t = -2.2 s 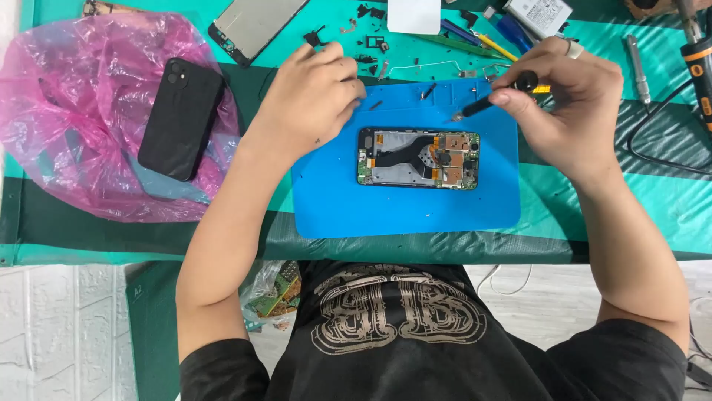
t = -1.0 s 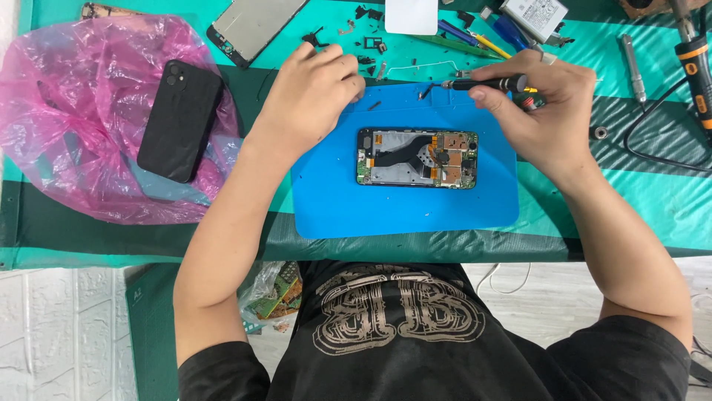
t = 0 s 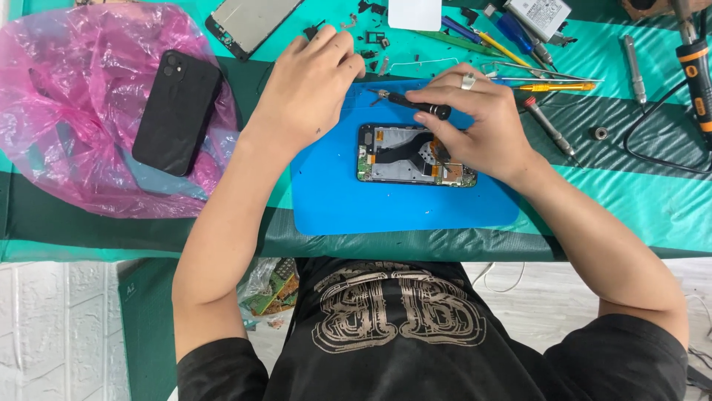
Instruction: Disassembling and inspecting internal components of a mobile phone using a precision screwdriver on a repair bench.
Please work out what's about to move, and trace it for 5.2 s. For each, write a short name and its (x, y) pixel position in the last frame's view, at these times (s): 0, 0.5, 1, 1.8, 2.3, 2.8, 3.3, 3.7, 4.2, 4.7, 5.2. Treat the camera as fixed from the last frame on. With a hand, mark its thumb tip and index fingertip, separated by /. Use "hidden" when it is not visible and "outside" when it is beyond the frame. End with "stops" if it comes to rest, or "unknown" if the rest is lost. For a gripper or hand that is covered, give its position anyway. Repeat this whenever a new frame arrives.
black precision screwdriver: (409, 102) (405, 105) (437, 93) (456, 94) (459, 94) (456, 96) (463, 95) (464, 97) (485, 126) (471, 152) (466, 157)
left hand: (338, 71)/(348, 73) (336, 73)/(346, 71) (382, 101)/(379, 84) (399, 92)/(385, 87) (401, 91)/(388, 87) (401, 87)/(381, 88) (403, 83)/(388, 85) (406, 87)/(387, 89) (447, 160)/(437, 154) (451, 181)/(450, 172) (435, 178)/(438, 175)
right hand: (413, 119)/(410, 96) (407, 121)/(403, 99) (448, 103)/(441, 84) (468, 100)/(462, 86) (471, 101)/(464, 88) (466, 101)/(463, 92) (477, 99)/(470, 88) (474, 104)/(469, 90) (462, 148)/(513, 92) (452, 168)/(487, 140) (447, 171)/(471, 145)

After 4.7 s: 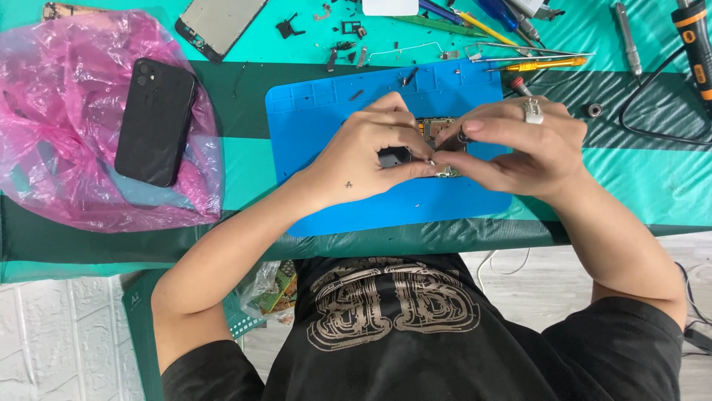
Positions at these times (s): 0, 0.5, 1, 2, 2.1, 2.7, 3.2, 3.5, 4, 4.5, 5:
black precision screwdriver: (454, 140) (450, 145) (477, 117) (502, 81) (502, 81) (512, 68) stops
small metal bracket: (363, 57) (363, 57) (363, 57) (363, 57) (363, 57) (369, 45) (374, 35) (377, 29) (397, 53) (431, 179) (428, 169)
left hand: (436, 172)/(435, 162) (422, 169)/(424, 166) (437, 185)/(396, 180) (378, 382)/outside (387, 372)/outside (352, 73)/(360, 59) (360, 44)/(354, 49) (368, 18)/(378, 37) (388, 46)/(394, 55) (425, 174)/(417, 178) (419, 161)/(408, 169)
right hand: (437, 158)/(468, 127) (431, 162)/(453, 133) (457, 133)/(498, 98) (485, 81)/(547, 34) (485, 82)/(548, 34) (497, 66)/(559, 13) (496, 65)/(554, 14) (498, 66)/(556, 14) (493, 64)/(547, 16) (495, 61)/(553, 10) (493, 61)/(551, 11)

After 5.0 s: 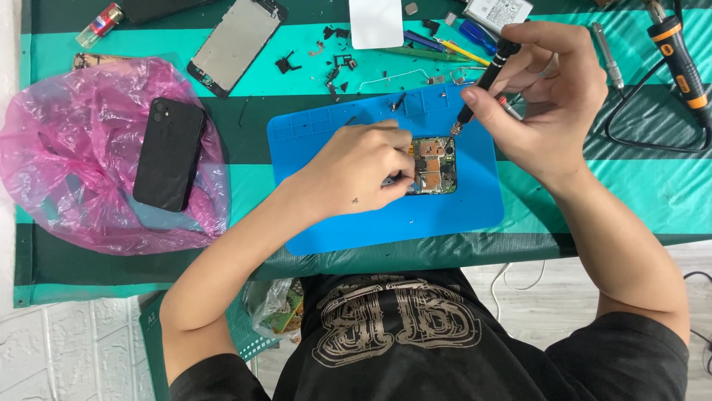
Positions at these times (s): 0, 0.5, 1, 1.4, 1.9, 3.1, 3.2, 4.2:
black precision screwdriver: (482, 88) (483, 86) (487, 84) (483, 85) (482, 87) (480, 89) (480, 89) (435, 181)
left hand: (409, 177)/(399, 186) (410, 177)/(408, 176) (424, 191)/(413, 186) (423, 195)/(413, 176) (424, 190)/(417, 183) (413, 192)/(419, 184) (413, 192)/(419, 183) (416, 189)/(413, 186)
right hand: (465, 84)/(512, 38) (465, 83)/(514, 36) (470, 81)/(519, 33) (465, 84)/(514, 38) (464, 84)/(511, 39) (460, 90)/(509, 41) (461, 91)/(509, 41) (428, 193)/(446, 180)

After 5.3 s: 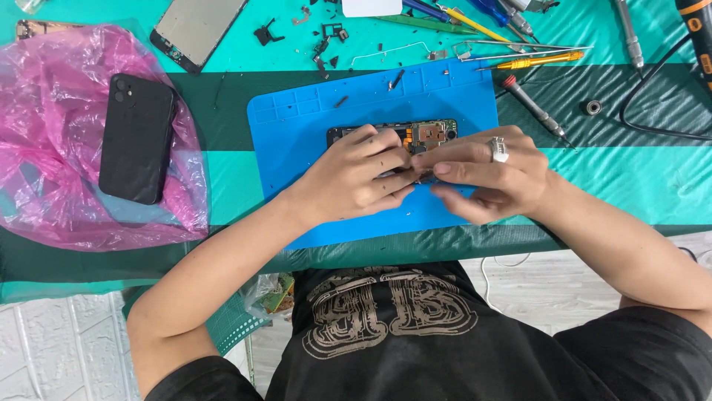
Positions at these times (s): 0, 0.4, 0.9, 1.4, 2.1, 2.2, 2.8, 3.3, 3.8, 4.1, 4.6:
left hand: (415, 177)/(415, 177) (413, 175)/(404, 180) stops
right hand: (430, 189)/(438, 174) (430, 187)/(437, 181) (413, 191)/(430, 190) (405, 207)/(432, 192) (408, 201)/(438, 189) (419, 188)/(432, 194) (403, 211)/(430, 198) (414, 189)/(429, 189) (417, 196)/(440, 197) (423, 192)/(438, 199) (419, 193)/(432, 198)

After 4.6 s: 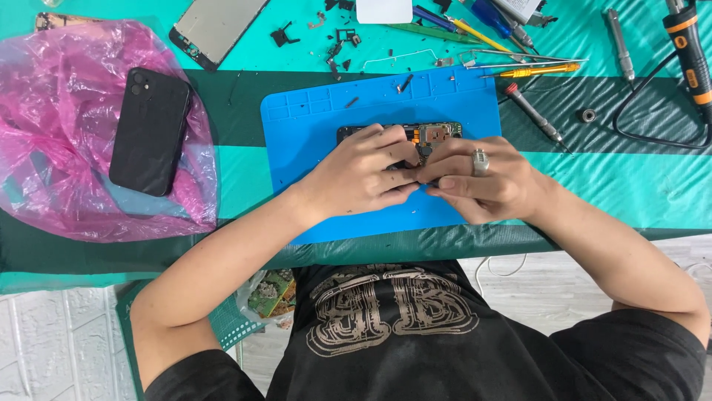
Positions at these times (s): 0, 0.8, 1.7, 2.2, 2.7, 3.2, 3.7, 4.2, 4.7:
black precision screwdriver: (434, 184) (522, 83) (438, 97) (440, 95) (463, 96) (465, 98) (488, 74) (467, 88) (477, 72)
left hand: (419, 175)/(414, 180) (389, 129)/(380, 138) (306, 77)/(315, 82) (312, 83)/(322, 87) (396, 152)/(391, 127) (394, 146)/(397, 138) (383, 117)/(383, 110) (402, 126)/(403, 115) (382, 92)/(378, 82)
right hand: (429, 187)/(441, 193) (507, 93)/(540, 71) (428, 110)/(443, 98) (428, 108)/(445, 95) (471, 99)/(479, 84) (471, 99)/(480, 86) (492, 77)/(507, 64) (468, 90)/(484, 79) (464, 72)/(488, 63)

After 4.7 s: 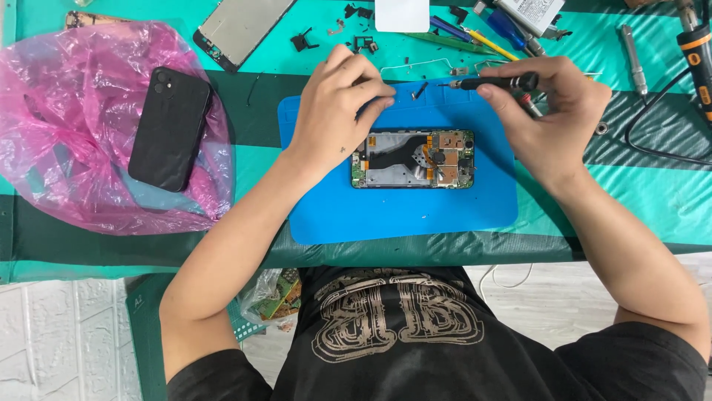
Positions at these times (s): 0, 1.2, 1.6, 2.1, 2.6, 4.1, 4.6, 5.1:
black precision screwdriver: (492, 82) (489, 99) (491, 105) (482, 117) (473, 132) (465, 155) (476, 146) (463, 153)
left hand: (396, 98)/(394, 89) (424, 134)/(422, 115) (422, 132)/(410, 121) (423, 135)/(406, 128) (425, 138)/(409, 128) (429, 172)/(436, 162) (432, 168)/(431, 168) (426, 163)/(422, 173)
right hand: (479, 82)/(503, 74) (486, 108)/(508, 88) (486, 113)/(510, 94) (478, 125)/(502, 107) (465, 143)/(485, 128) (451, 169)/(477, 139) (460, 155)/(492, 123) (451, 168)/(473, 137)

